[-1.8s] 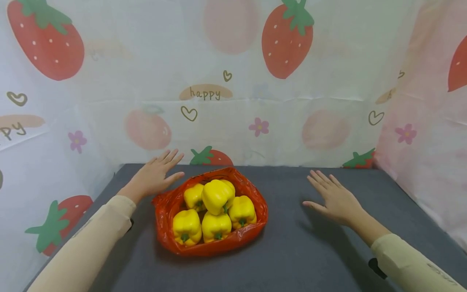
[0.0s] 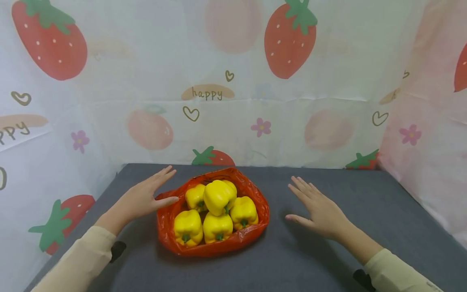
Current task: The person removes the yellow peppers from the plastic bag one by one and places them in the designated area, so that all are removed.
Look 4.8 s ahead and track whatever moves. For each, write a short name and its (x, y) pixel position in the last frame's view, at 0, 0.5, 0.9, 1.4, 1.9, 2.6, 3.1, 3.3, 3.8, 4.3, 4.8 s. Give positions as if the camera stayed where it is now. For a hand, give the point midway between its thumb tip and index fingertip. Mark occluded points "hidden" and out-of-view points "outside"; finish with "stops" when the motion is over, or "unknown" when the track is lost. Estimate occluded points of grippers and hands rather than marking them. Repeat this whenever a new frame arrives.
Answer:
left hand: (178, 183) (178, 188) (176, 189) (175, 191) (174, 194) (174, 194) (174, 194) (173, 194) (173, 194) (169, 195) (168, 198)
right hand: (281, 198) (274, 200) (269, 199) (259, 197) (248, 194) (227, 191) (219, 189) stops

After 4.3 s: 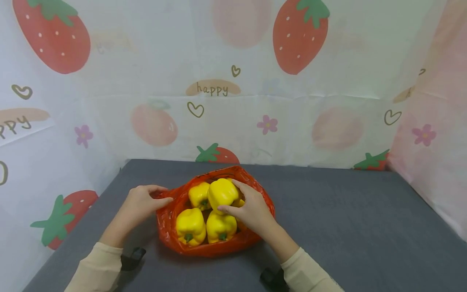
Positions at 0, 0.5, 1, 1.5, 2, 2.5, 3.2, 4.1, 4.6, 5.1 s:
yellow bell pepper: (223, 196) (223, 196) (224, 196) (230, 193) (248, 186) (267, 183) (290, 179) (299, 178) (299, 179) (299, 183)
right hand: (223, 190) (223, 190) (223, 189) (229, 187) (247, 182) (265, 178) (287, 173) (294, 171) (294, 173) (293, 175)

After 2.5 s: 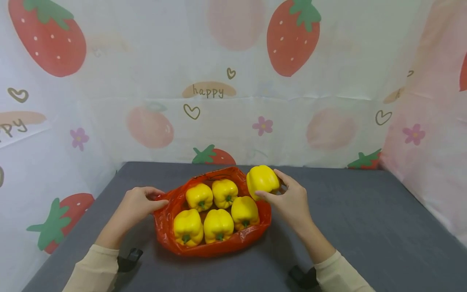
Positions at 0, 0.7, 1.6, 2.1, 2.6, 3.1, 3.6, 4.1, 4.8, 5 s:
yellow bell pepper: (263, 182) (286, 178) (294, 178) (294, 179) (294, 182) stops
right hand: (261, 178) (282, 173) (290, 171) (290, 172) (289, 175) stops

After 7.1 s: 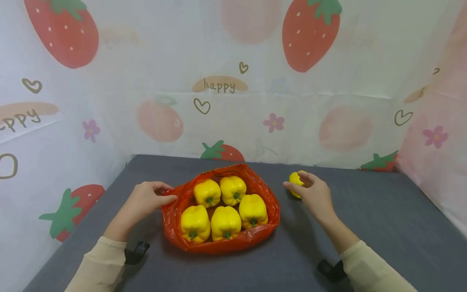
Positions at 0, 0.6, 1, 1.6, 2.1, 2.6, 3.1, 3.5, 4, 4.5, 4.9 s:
yellow bell pepper: (253, 211) (253, 211) (253, 211) (253, 211) (253, 211) (252, 210) (252, 210) (253, 208) (256, 202) (259, 197) (266, 194)
right hand: (285, 174) (268, 186) (258, 193) (254, 197) (252, 201) (250, 201) (248, 201) (251, 197) (254, 190) (257, 186) (264, 184)

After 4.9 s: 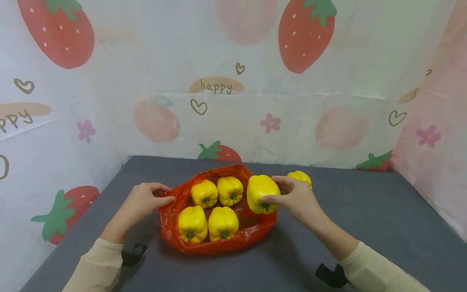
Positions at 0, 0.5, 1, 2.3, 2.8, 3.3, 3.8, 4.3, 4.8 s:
yellow bell pepper: (263, 194) (274, 192) (288, 189) (319, 185) (329, 181) (336, 181) (339, 179) (339, 181) (337, 183)
right hand: (261, 183) (272, 181) (285, 178) (314, 174) (324, 171) (330, 172) stops

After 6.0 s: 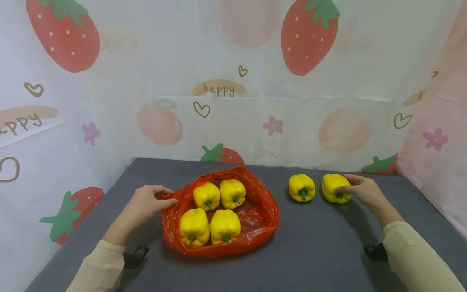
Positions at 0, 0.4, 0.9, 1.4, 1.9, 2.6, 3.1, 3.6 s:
right hand: (329, 177) (332, 170) (320, 176) (307, 181) (291, 185) (263, 193) (247, 201) (236, 208)

